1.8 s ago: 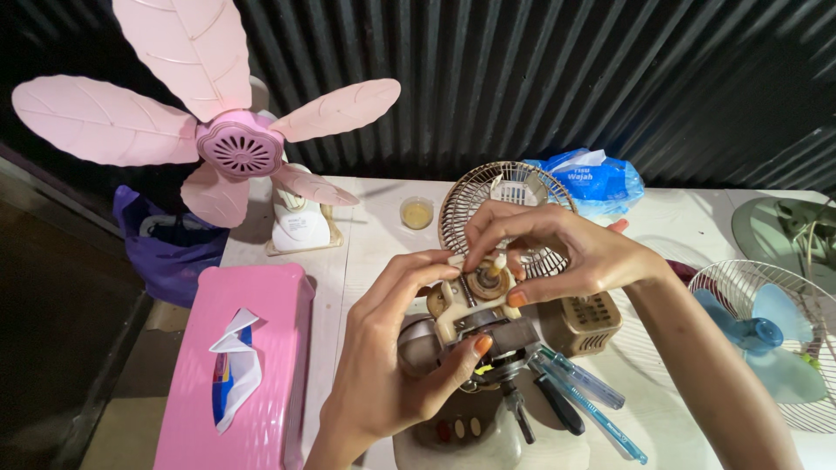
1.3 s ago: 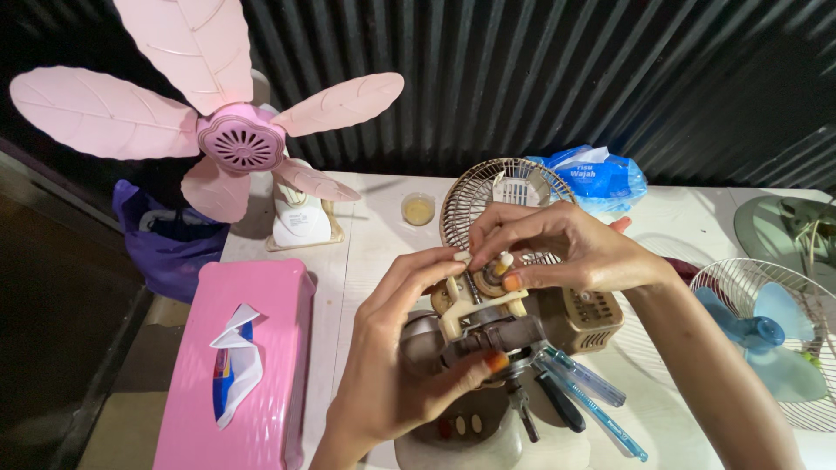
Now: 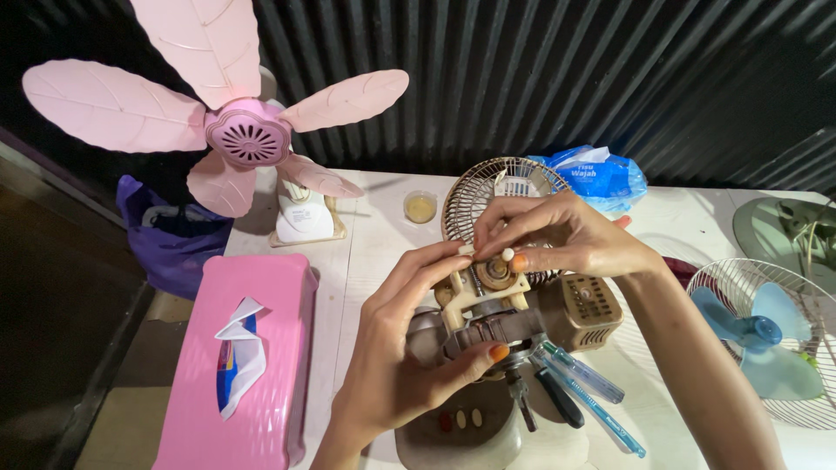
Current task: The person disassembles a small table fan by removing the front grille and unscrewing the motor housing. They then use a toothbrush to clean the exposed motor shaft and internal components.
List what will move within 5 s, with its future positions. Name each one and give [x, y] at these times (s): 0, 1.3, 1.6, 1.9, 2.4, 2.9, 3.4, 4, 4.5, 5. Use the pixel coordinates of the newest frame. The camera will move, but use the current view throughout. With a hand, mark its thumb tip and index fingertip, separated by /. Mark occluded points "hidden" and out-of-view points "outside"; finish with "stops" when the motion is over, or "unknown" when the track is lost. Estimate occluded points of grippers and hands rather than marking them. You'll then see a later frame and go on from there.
left hand: [501, 353]/[469, 258] [472, 291]/[496, 230] [474, 268]/[461, 211] [476, 268]/[494, 250] [471, 269]/[474, 247] [473, 263]/[482, 246] [475, 271]/[492, 267] [474, 241]/[495, 255] [476, 244]/[493, 259] [478, 252]/[493, 260]
right hand: [511, 274]/[484, 254] [518, 283]/[501, 252] [514, 281]/[490, 253] [513, 287]/[489, 260] [515, 288]/[491, 258] [515, 277]/[491, 249] [520, 256]/[502, 246] [529, 287]/[527, 269] [516, 279]/[518, 264] [506, 278]/[519, 257]

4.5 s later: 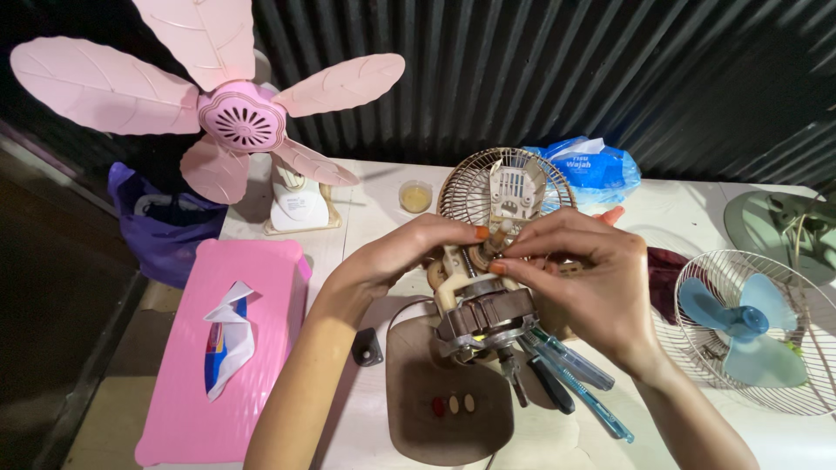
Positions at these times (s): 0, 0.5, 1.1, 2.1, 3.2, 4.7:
left hand: [470, 233]/[487, 250] [472, 241]/[487, 250] [469, 245]/[488, 250] [465, 238]/[488, 243] [476, 235]/[490, 251] [453, 233]/[472, 241]

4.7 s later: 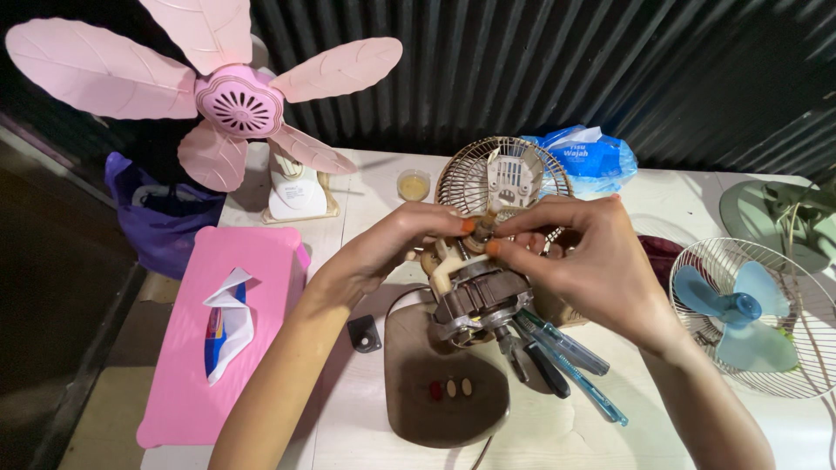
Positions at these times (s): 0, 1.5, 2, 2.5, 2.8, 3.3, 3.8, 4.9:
left hand: [450, 221]/[469, 229] [442, 223]/[465, 235] [451, 235]/[462, 241] [469, 254]/[478, 233] [482, 256]/[469, 239] [480, 251]/[471, 234] [472, 254]/[471, 239] [473, 252]/[467, 245]
right hand: [502, 250]/[500, 235] [553, 223]/[540, 228] [539, 235]/[532, 230] [480, 211]/[460, 212] [477, 223]/[463, 223] [479, 221]/[466, 222] [486, 224]/[474, 221] [491, 248]/[487, 235]

